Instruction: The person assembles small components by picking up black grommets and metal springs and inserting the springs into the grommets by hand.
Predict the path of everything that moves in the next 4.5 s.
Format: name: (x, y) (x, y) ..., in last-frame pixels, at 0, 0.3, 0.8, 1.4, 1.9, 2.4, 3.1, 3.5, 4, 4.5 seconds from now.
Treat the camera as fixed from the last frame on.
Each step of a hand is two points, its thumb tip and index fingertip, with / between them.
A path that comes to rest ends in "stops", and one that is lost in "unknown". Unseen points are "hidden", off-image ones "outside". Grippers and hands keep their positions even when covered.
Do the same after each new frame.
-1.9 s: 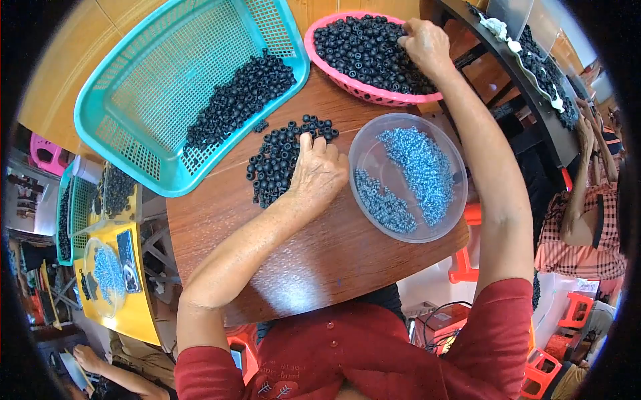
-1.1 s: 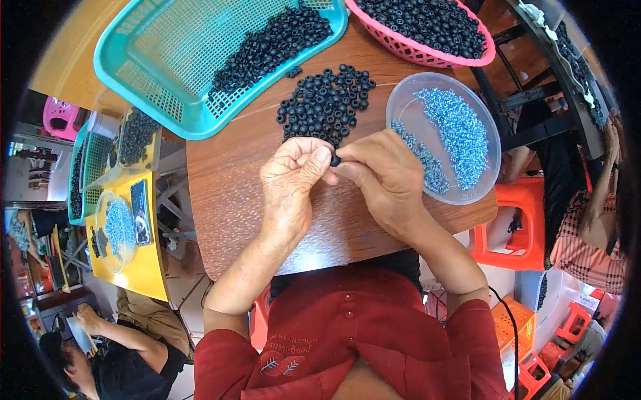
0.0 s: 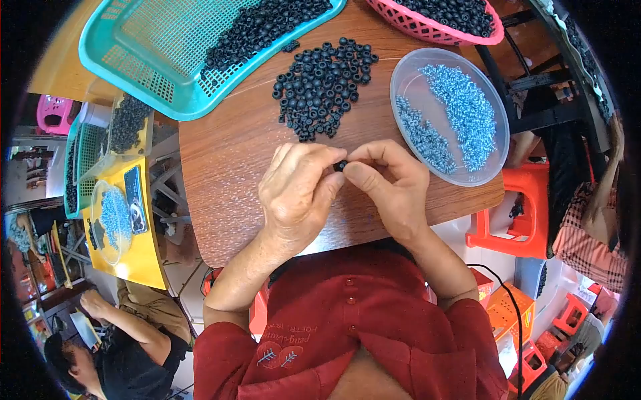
black round grommet: (340, 165) (345, 170) (350, 173) (360, 186) (357, 183) (351, 173) (339, 180) (310, 183) (286, 179) (282, 178)
small metal spring: hidden hidden hidden hidden hidden (368, 165) (330, 176) (310, 182) (286, 178) (283, 177)
left hand: (335, 178)/(337, 156) (344, 183)/(341, 161) (351, 179)/(345, 165) (363, 193)/(360, 182) (359, 190)/(357, 179) (350, 181)/(350, 166) (338, 189)/(339, 174) (306, 189)/(310, 177) (283, 185)/(285, 173) (277, 181)/(281, 171)
right hand: (348, 172)/(351, 161) (357, 169)/(353, 165) (395, 159)/(394, 150) (448, 114)/(450, 103) (436, 112)/(437, 102) (379, 168)/(381, 168) (343, 178)/(352, 187) (337, 150)/(335, 139) (295, 158)/(302, 155) (303, 160)/(306, 157)

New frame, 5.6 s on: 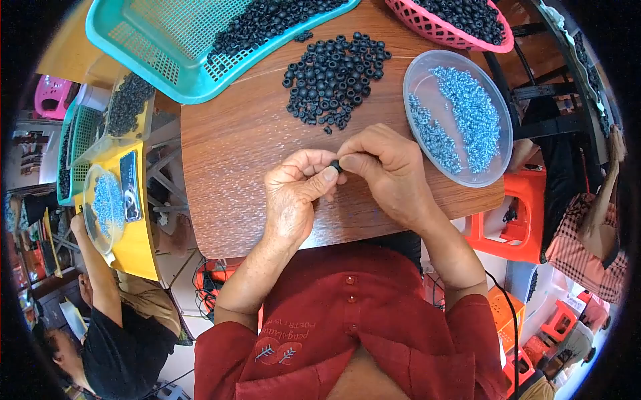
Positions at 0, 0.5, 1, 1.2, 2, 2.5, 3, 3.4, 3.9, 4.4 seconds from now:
black round grommet: (335, 165) (342, 160) (345, 165) (347, 165) (353, 166) (354, 168) (475, 33) hidden hidden hidden
left hand: (334, 171)/(334, 159) (337, 165)/(337, 155) (338, 167)/(339, 161) (343, 163)/(345, 157) (340, 163)/(351, 171) (344, 163)/(355, 175) (321, 139)/(326, 122) (359, 94)/(365, 76) (383, 81)/(379, 74) (364, 119)/(367, 118)
right hand: (346, 162)/(347, 159) (352, 164)/(348, 157) (349, 185)/(348, 154) (348, 181)/(351, 154) (355, 173)/(358, 152) (356, 184)/(361, 160) (472, 42)/(480, 29) outside (477, 60)/(477, 53) (389, 141)/(391, 131)

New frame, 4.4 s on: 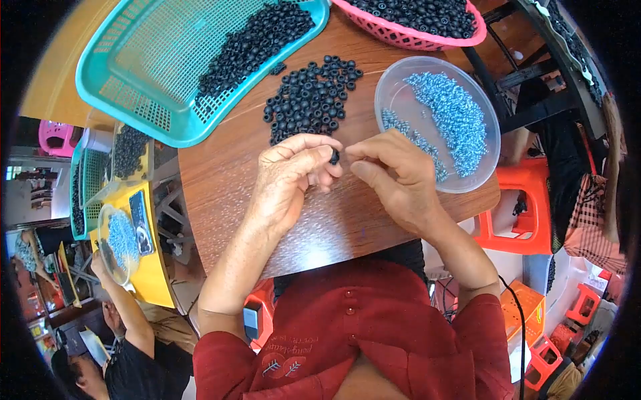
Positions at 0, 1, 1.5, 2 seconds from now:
black round grommet: (334, 156) (315, 185) (315, 189) (310, 176)
left hand: (329, 152)/(334, 149) (316, 193)/(312, 176) (318, 193)/(310, 179) (297, 176)/(307, 172)
right hand: (357, 169)/(356, 159) (325, 195)/(324, 180) (329, 193)/(328, 185) (313, 207)/(318, 199)

